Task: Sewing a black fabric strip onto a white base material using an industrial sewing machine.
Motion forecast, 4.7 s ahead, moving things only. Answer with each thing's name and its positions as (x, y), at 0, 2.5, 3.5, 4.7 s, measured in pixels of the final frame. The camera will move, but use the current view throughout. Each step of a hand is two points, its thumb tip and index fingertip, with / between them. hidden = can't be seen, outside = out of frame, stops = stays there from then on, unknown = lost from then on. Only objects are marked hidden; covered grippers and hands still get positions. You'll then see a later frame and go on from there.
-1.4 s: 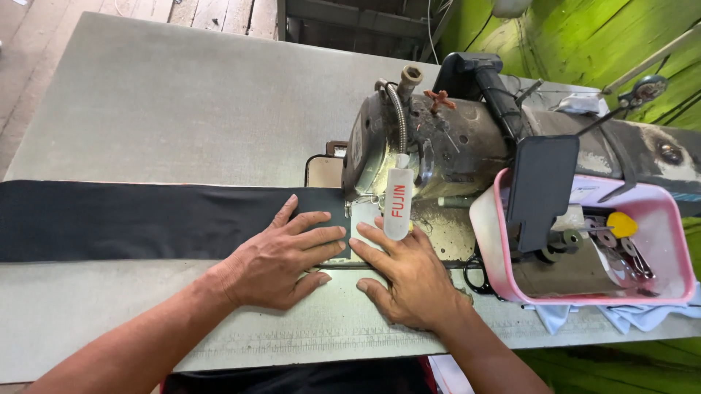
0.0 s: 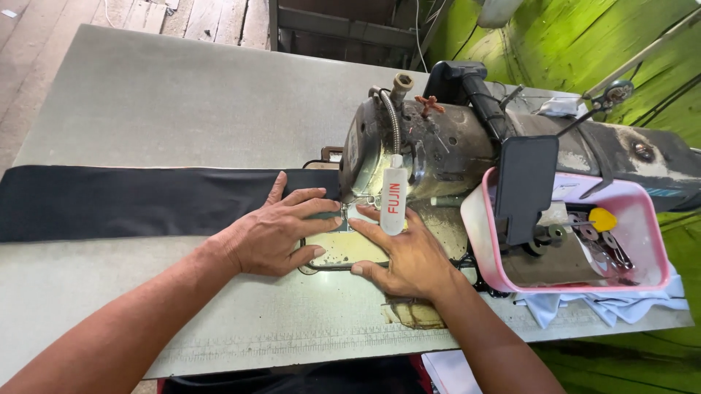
black fabric strip with white backing: (175, 202) (176, 263) (226, 365) (310, 347)
left hand: (320, 254)/(339, 229) (171, 298)/(154, 247) (296, 283)/(303, 240) (335, 256)/(333, 218)
right hand: (351, 266)/(351, 222) outside unknown

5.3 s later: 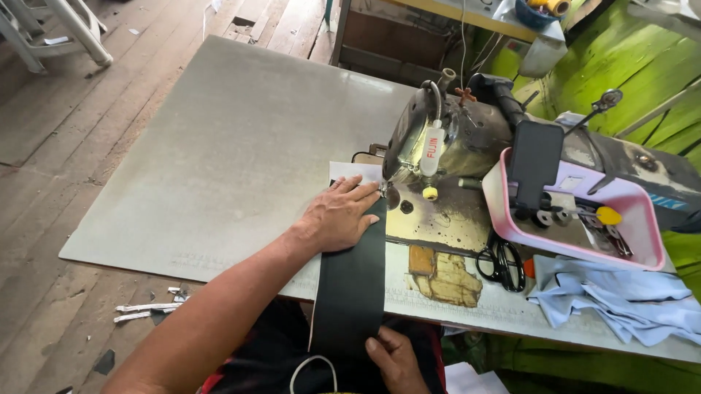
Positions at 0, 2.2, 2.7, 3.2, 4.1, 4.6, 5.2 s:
black fabric strip with white backing: (352, 285) (346, 272) (347, 271) (347, 271) (346, 293) (344, 292) (347, 252)
left hand: (375, 219)/(379, 192) (371, 228)/(375, 199) (374, 228)/(378, 199) (374, 230)/(378, 200) (371, 245)/(378, 214) (370, 245)/(377, 213) (376, 325)/(378, 263)

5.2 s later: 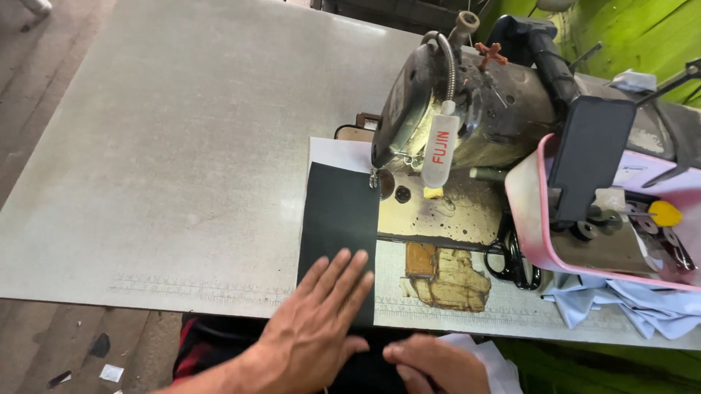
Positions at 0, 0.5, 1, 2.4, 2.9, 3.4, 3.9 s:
black fabric strip with white backing: (336, 263) (344, 264) (347, 252) (352, 246) (350, 241) (350, 234) (348, 222)
left hand: (374, 346)/(374, 276) (363, 262)/(373, 227) (365, 257)/(375, 214) (371, 272)/(375, 217) (369, 272)/(375, 216) (366, 256)/(375, 202) (362, 333)/(373, 266)
right hand: (396, 361)/(386, 345) (362, 315)/(366, 284) (366, 306)/(372, 268) (374, 277)/(379, 221) (372, 276)/(380, 221) (375, 260)/(386, 210) (370, 281)/(377, 235)

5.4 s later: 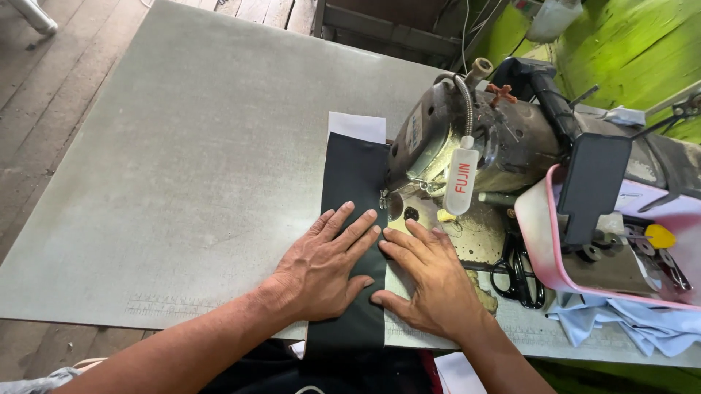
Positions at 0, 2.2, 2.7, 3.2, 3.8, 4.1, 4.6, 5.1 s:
black fabric strip with white backing: (352, 246) hidden hidden (376, 249) (347, 230) (349, 226) stops
right hand: (371, 297)/(383, 245) outside outside outside (375, 258)/(378, 235) (375, 257)/(378, 234) (377, 253)/(380, 232) (377, 254)/(380, 228)

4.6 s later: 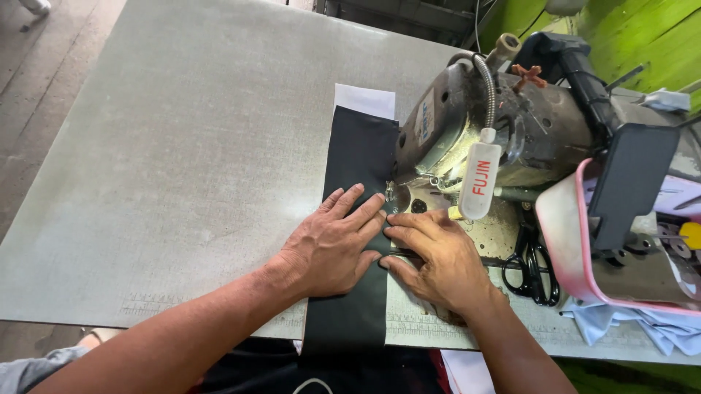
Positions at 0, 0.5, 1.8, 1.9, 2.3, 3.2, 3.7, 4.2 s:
black fabric strip with white backing: (353, 224) (352, 224) (357, 235) (358, 232) (359, 227) (361, 218) (352, 205) (353, 206)
left hand: (375, 257)/(381, 216) (378, 251)/(382, 209) (377, 292)/(392, 258) (382, 294)/(391, 247) (379, 295)/(389, 244) (379, 287)/(388, 233) (373, 274)/(382, 223) (376, 278)/(386, 227)
right hand: (382, 256)/(386, 234) (383, 256)/(385, 230) (382, 326)/(390, 284) (386, 318)/(392, 280) (384, 307)/(394, 255) (385, 292)/(392, 246) (383, 272)/(388, 226) (386, 272)/(389, 236)

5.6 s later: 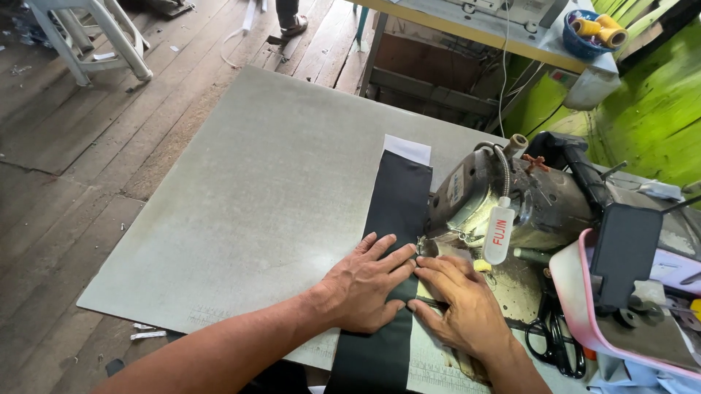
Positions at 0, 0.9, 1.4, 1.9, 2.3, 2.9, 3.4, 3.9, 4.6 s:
left hand: (403, 305)/(415, 262) (399, 307)/(410, 269) (401, 302)/(414, 264) outside/(421, 345) (414, 317)/(425, 289) (402, 316)/(415, 276) (405, 317)/(413, 275) (405, 317)/(413, 275) (404, 312)/(414, 271)
right hand: (414, 304)/(418, 269) (412, 304)/(416, 279) (414, 301)/(418, 267) (414, 302)/(418, 275) (410, 318)/(412, 286) (408, 322)/(417, 287) stops

